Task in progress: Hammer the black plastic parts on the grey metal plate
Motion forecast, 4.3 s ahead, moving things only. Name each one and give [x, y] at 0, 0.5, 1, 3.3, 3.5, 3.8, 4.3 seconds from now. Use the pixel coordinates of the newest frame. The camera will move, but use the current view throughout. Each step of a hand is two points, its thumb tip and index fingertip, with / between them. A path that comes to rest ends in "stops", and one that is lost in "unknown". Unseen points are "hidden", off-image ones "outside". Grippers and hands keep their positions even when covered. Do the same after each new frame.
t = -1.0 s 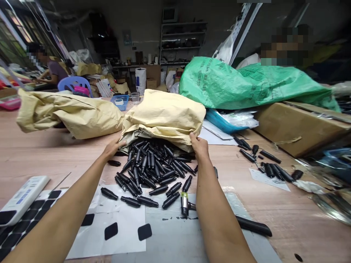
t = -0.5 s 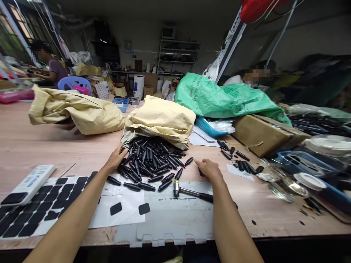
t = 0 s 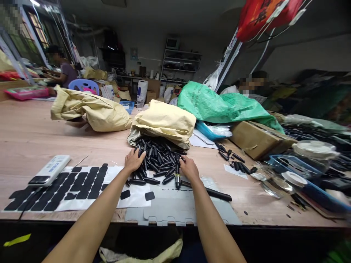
small mallet with black handle: [202, 190] [200, 189] [199, 190] [180, 242] [178, 248] [175, 233] [172, 230]
black tapered plastic part: hidden [138, 182] [138, 182] [156, 203] stops
left hand: [144, 151]/[139, 149] [134, 158]/[131, 153] [128, 154]/[128, 151] [156, 207]/[155, 202] [155, 207]/[155, 202] stops
right hand: [182, 159]/[181, 156] [199, 185]/[198, 184] [199, 185]/[198, 185] [171, 255]/[173, 228] outside/[176, 241] [176, 249]/[176, 223] [174, 248]/[173, 222]

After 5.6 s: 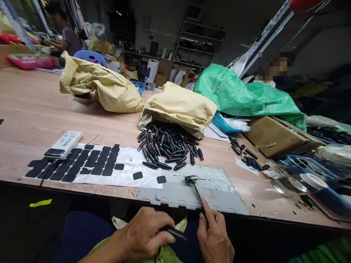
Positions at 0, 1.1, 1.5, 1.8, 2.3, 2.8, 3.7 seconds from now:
small mallet with black handle: [200, 201] [200, 199] [194, 200] [188, 200] [179, 201] [179, 199] [191, 198]
black tapered plastic part: [150, 165] [159, 175] [161, 178] [162, 178] [161, 176] [162, 176] hidden
left hand: [169, 227]/[172, 226] [161, 177]/[158, 174] [163, 182]/[164, 176] [164, 181]/[164, 177] [165, 181]/[165, 177] [165, 181]/[165, 177] [153, 228]/[155, 222]

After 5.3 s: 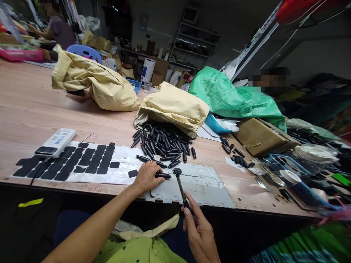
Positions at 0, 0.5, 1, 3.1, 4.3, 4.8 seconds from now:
black tapered plastic part: [143, 159] [143, 159] [143, 159] [143, 159] [164, 175] [164, 175]
left hand: [163, 178]/[161, 175] [163, 179]/[161, 175] [163, 178]/[161, 175] [169, 241]/[175, 227] [165, 179]/[166, 174] [165, 179]/[166, 175]

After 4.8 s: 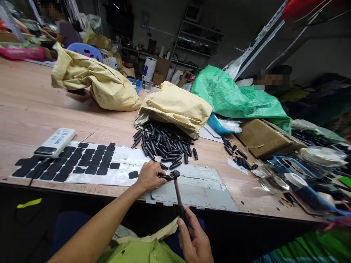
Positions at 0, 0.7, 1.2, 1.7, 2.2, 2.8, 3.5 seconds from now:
small mallet with black handle: hidden [192, 198] [192, 198] [193, 198] [192, 198] [185, 200] [175, 199]
black tapered plastic part: [164, 177] [163, 170] [161, 226] hidden hidden hidden hidden
black tapered plastic part: [163, 166] [163, 166] [163, 166] [163, 166] [163, 169] [167, 175] [164, 174]
left hand: [166, 180]/[166, 176] [166, 172]/[166, 173] [156, 227]/[154, 227] [169, 248]/[172, 239] [161, 171]/[158, 168] [165, 178]/[163, 174] [165, 178]/[163, 175]

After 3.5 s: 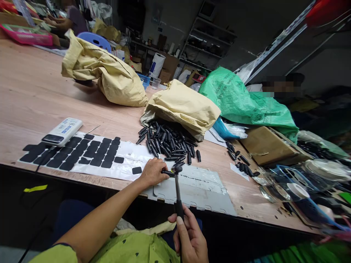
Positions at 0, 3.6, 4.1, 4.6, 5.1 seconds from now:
small mallet with black handle: [178, 197] hidden [179, 202] [178, 201] [191, 204]
left hand: [168, 176]/[167, 173] [167, 177]/[166, 173] [168, 177]/[166, 174] [167, 177]/[166, 174] [173, 181]/[171, 179]

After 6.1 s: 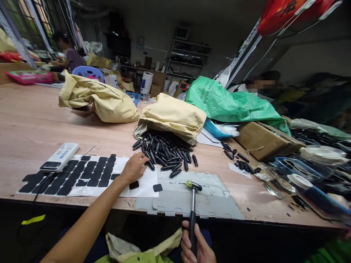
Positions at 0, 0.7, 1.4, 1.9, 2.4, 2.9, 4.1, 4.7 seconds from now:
small mallet with black handle: [193, 213] [193, 214] [190, 211] [178, 208] [185, 211] [193, 213] [192, 212] [190, 209]
black tapered plastic part: [150, 165] [168, 180] [163, 182] [161, 181] [163, 182] [179, 226] hidden hidden
black tapered plastic part: [143, 161] [143, 161] [143, 161] [143, 161] [143, 161] [143, 161] [141, 169] [164, 180]
left hand: [147, 167]/[152, 163] [170, 186]/[166, 180] [163, 184]/[163, 181] [163, 185]/[163, 182] [163, 184]/[163, 182] [173, 226]/[176, 223] [141, 171]/[143, 170] [164, 181]/[164, 179]
right hand: [196, 224]/[181, 223] [195, 223]/[182, 223] [189, 225]/[182, 223] [179, 227]/[177, 216] unknown

